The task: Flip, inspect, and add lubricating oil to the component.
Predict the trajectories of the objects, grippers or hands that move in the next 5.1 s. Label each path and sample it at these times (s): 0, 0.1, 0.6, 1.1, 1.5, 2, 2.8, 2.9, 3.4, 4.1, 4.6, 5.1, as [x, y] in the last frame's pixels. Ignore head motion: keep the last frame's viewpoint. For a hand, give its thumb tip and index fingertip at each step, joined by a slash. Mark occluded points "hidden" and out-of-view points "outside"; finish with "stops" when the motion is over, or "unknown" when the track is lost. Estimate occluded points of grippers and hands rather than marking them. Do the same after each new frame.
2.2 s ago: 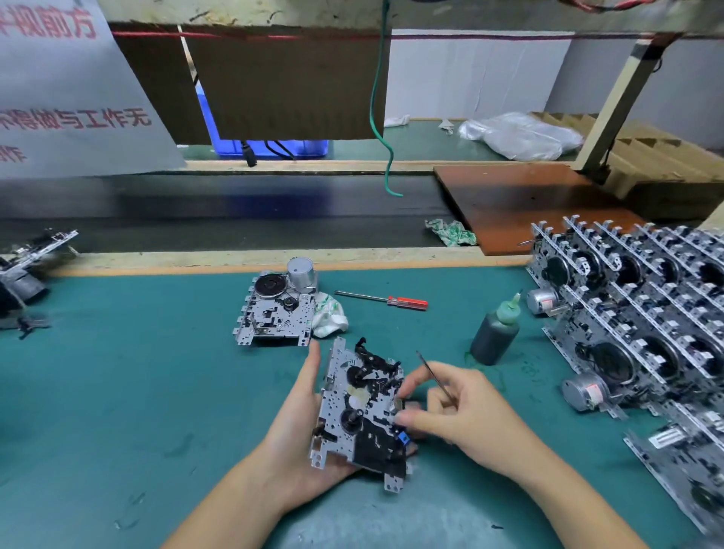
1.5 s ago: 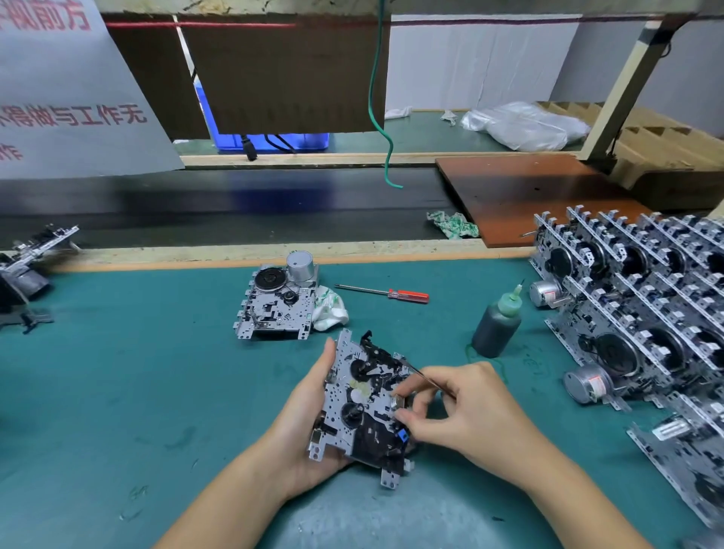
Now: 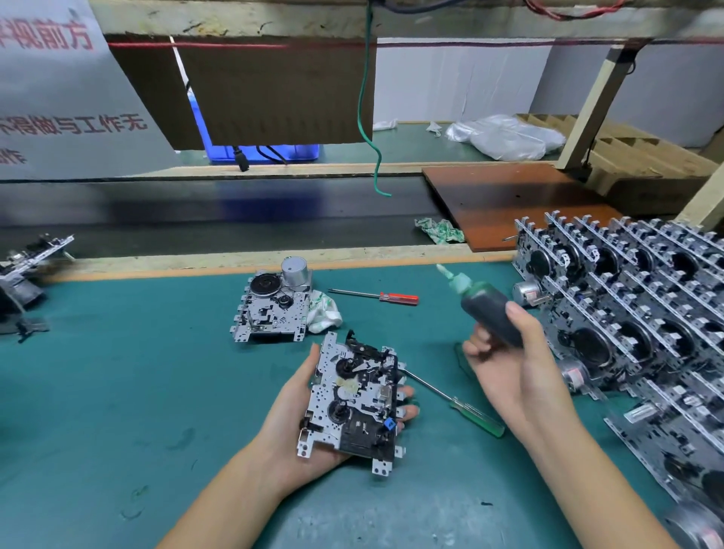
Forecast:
metal cassette deck mechanism: [353, 403] [353, 403] [352, 402] [352, 403] [352, 402] [356, 405] [390, 439] [387, 434] [388, 429] [392, 427] [396, 433] [401, 430]
dark oil bottle with green nozzle: [490, 310] [483, 321] [473, 348] [467, 354] [468, 347] [471, 338] stops
left hand: [324, 340]/[394, 379] [323, 341]/[393, 377] [324, 342]/[390, 374] [327, 349]/[365, 371] [325, 346]/[363, 371] [324, 342]/[369, 372] [351, 411]/[309, 450] [380, 517]/[317, 490] [380, 483]/[309, 492] [388, 525]/[320, 492] [373, 490]/[307, 495] [381, 463]/[312, 486]
right hand: [499, 306]/[481, 304] [488, 309]/[478, 319] [458, 327]/[472, 353] [460, 328]/[473, 358] [457, 324]/[465, 346] [445, 348]/[481, 326] [422, 485]/[457, 454] [420, 478]/[457, 453] [413, 480]/[464, 458] [414, 472]/[465, 455] [422, 470]/[471, 461] [422, 485]/[477, 464]

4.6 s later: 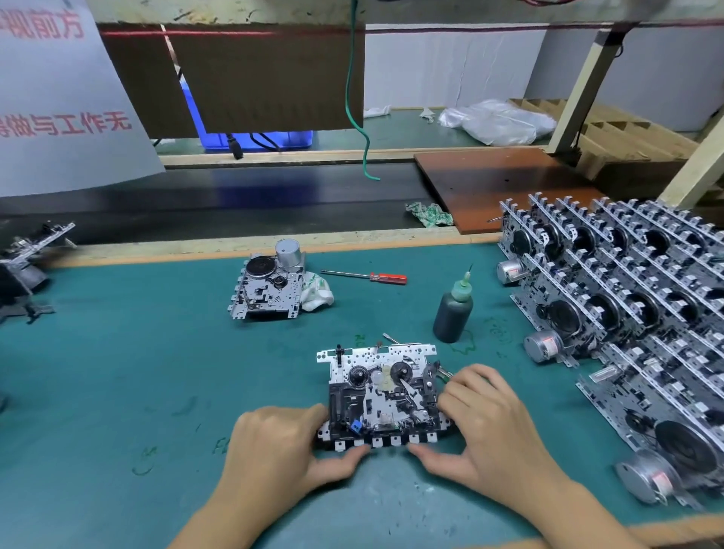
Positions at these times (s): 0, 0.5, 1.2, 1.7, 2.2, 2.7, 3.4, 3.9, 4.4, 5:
metal cassette deck mechanism: [382, 397] [386, 394] [387, 397] [384, 402] [381, 392] [382, 392] [373, 390] [367, 401] stops
left hand: [361, 446]/[302, 452] [367, 420]/[306, 443] [379, 446]/[313, 453] [386, 460]/[334, 455] [378, 442]/[313, 452] [378, 441]/[311, 452] [318, 345]/[296, 430] [318, 348]/[328, 346] [382, 377]/[407, 347] [383, 379]/[404, 337]
right hand: [406, 429]/[452, 421] [405, 441]/[456, 424] [407, 440]/[458, 428] [408, 438]/[455, 426] [402, 448]/[450, 422] [399, 435]/[450, 422] [420, 362]/[435, 420] [388, 418]/[396, 372] [380, 410]/[387, 380] [377, 410]/[382, 373]

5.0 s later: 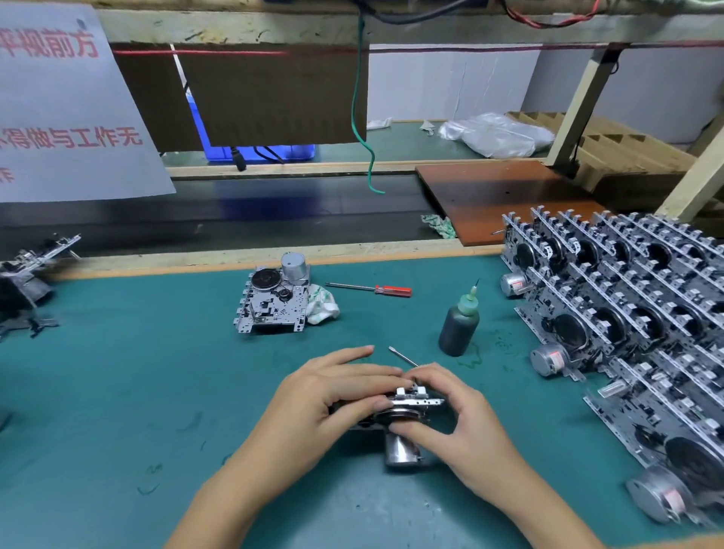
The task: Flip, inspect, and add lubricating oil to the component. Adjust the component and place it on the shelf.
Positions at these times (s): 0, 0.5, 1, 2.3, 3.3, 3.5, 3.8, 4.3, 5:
metal cassette deck mechanism: [380, 417] [385, 412] [382, 413] [384, 406] [340, 413] [342, 424] [350, 441] [374, 414] [400, 411]
dark oil bottle with green nozzle: [459, 326] [459, 326] [459, 326] [459, 326] [459, 326] [459, 326] [459, 326] [459, 326] [478, 320]
left hand: [393, 395]/[413, 352] [392, 391]/[416, 357] [392, 391]/[413, 356] [398, 372]/[408, 371] [298, 382]/[296, 409] [293, 401]/[283, 446] [309, 428]/[293, 468] [367, 461]/[336, 341] [393, 383]/[397, 357]
right hand: [387, 426]/[390, 388] [416, 425]/[429, 415] [390, 427]/[390, 390] [415, 424]/[418, 402] [440, 401]/[431, 391] [416, 418]/[412, 408] [401, 451]/[401, 435] [430, 340]/[434, 330] [470, 307]/[483, 298]

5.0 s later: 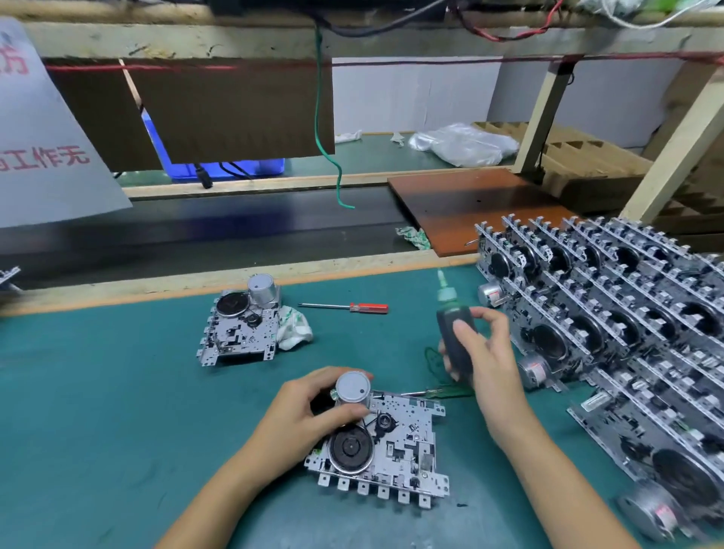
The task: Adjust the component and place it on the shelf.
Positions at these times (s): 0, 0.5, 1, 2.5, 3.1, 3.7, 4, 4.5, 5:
dark oil bottle with green nozzle: [456, 336] [438, 354] [424, 361] [444, 332] stops
left hand: [371, 412]/[374, 382] [356, 396]/[373, 378] [355, 396]/[373, 376] [385, 417]/[364, 365] [365, 504]/[369, 364] [380, 530]/[368, 362] [383, 523]/[371, 355] [381, 532]/[376, 366] [387, 540]/[375, 365]
right hand: [447, 324]/[459, 313] [417, 329]/[424, 344] [404, 338]/[413, 354] [423, 334]/[446, 314] [427, 338]/[453, 316] [431, 335]/[452, 315] [431, 334]/[452, 314] [431, 335]/[451, 315] [446, 335]/[466, 318]

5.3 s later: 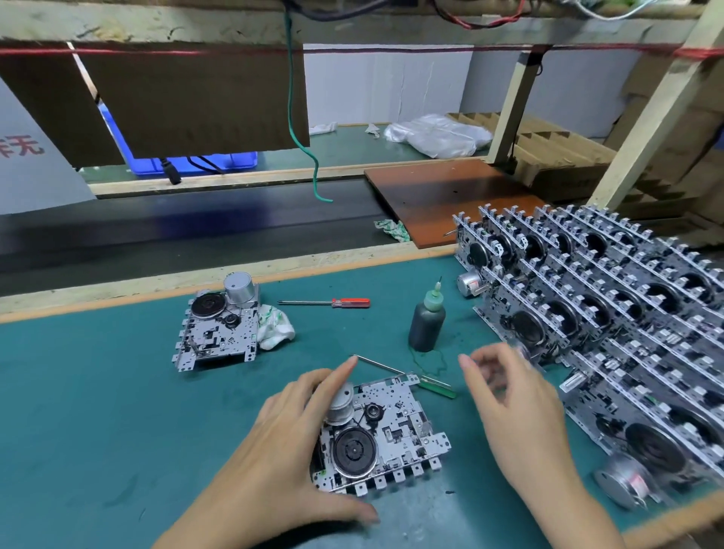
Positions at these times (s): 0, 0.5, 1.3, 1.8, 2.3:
metal cassette deck mechanism: [379, 435] [383, 454] [555, 416] outside outside
left hand: [385, 530]/[363, 356] [390, 535]/[396, 466] [575, 380]/[540, 372] outside [711, 238]/[709, 193]
right hand: [461, 356]/[468, 376] [409, 425]/[441, 474] [556, 406]/[604, 438] outside outside

